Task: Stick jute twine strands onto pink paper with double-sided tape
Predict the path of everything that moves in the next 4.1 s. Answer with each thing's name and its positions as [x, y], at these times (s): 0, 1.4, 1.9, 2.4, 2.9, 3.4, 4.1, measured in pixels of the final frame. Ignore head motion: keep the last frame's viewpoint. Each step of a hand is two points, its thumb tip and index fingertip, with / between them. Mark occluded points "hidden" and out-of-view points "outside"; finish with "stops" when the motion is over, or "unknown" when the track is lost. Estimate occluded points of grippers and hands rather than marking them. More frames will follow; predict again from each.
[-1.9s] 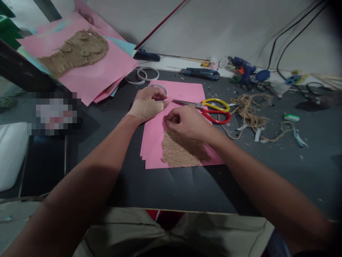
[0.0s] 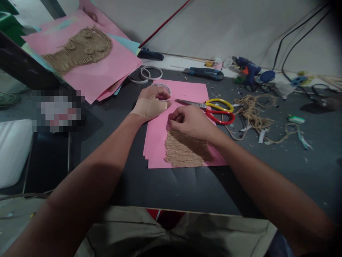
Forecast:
left hand: [169, 102]/[170, 100] [169, 102]/[170, 100] [169, 102]/[169, 99] [170, 102]/[170, 99] [169, 103]/[171, 100] [170, 104]/[171, 102] [167, 110]/[167, 108]
right hand: [173, 124]/[171, 124] [176, 117]/[173, 118] [200, 103]/[194, 101] [172, 140]/[170, 130] [170, 140]/[168, 130] [169, 139]/[167, 130] [184, 120]/[177, 120]

